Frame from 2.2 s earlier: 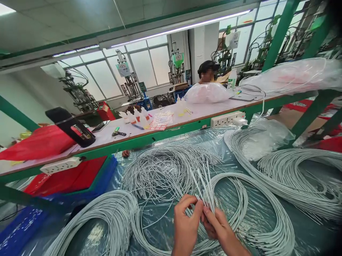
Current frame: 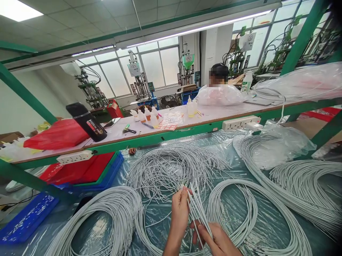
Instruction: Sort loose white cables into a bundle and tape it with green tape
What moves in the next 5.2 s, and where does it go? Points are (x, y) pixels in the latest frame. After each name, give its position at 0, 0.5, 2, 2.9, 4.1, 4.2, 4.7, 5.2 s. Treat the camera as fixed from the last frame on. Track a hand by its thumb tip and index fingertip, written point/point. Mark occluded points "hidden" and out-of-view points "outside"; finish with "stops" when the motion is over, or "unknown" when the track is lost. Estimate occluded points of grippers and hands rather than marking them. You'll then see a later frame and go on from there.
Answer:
bunch of white cables: (198, 213) (200, 226) (200, 215) (198, 220) (199, 214) (199, 214) (195, 218) (191, 210)
left hand: (186, 186)/(191, 197) (177, 184)/(182, 194) (189, 188)/(191, 198) (178, 185)/(183, 195) (198, 196)/(202, 207) (197, 196)/(202, 209) (181, 188)/(186, 198) (185, 190)/(191, 197)
right hand: (198, 224)/(193, 236) (210, 201)/(210, 220) (206, 219)/(198, 234) (207, 207)/(202, 218) (203, 211)/(203, 229) (203, 211)/(203, 229) (203, 215)/(196, 222) (194, 223)/(194, 236)

